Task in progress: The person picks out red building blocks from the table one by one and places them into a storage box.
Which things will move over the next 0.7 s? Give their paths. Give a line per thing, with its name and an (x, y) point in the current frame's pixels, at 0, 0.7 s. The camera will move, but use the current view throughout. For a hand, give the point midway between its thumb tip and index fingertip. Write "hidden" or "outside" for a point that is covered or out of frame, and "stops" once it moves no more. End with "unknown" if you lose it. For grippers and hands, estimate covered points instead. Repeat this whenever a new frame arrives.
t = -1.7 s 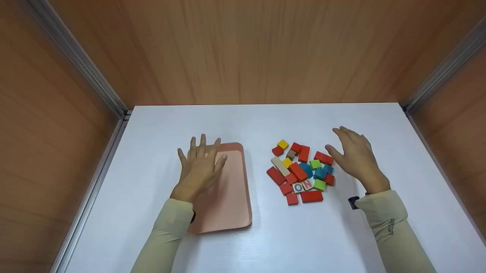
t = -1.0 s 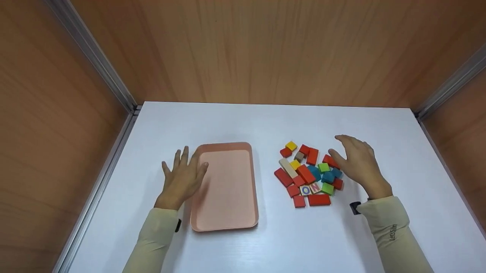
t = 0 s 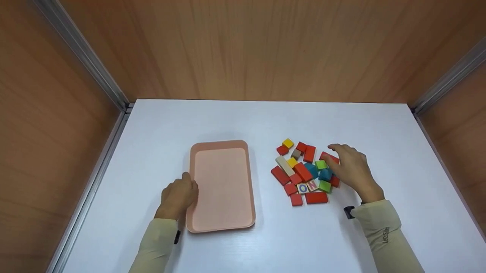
right hand: (322, 153) (309, 166)

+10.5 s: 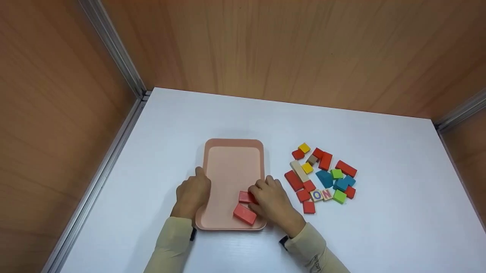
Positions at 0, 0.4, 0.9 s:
right hand: (245, 199) (249, 190) (282, 175)

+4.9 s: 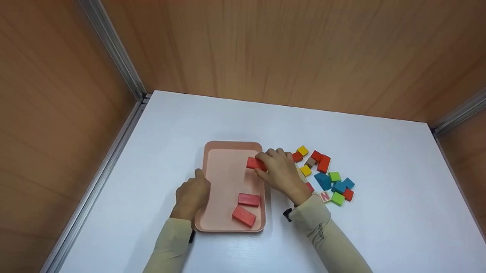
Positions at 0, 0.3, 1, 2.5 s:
red rectangular block: hidden (249, 167) (247, 181) (248, 183)

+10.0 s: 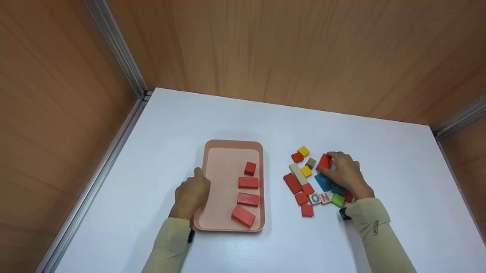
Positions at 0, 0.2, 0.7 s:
red rectangular block: (323, 162) (322, 159) (299, 153)
right hand: (318, 162) (316, 159) (294, 154)

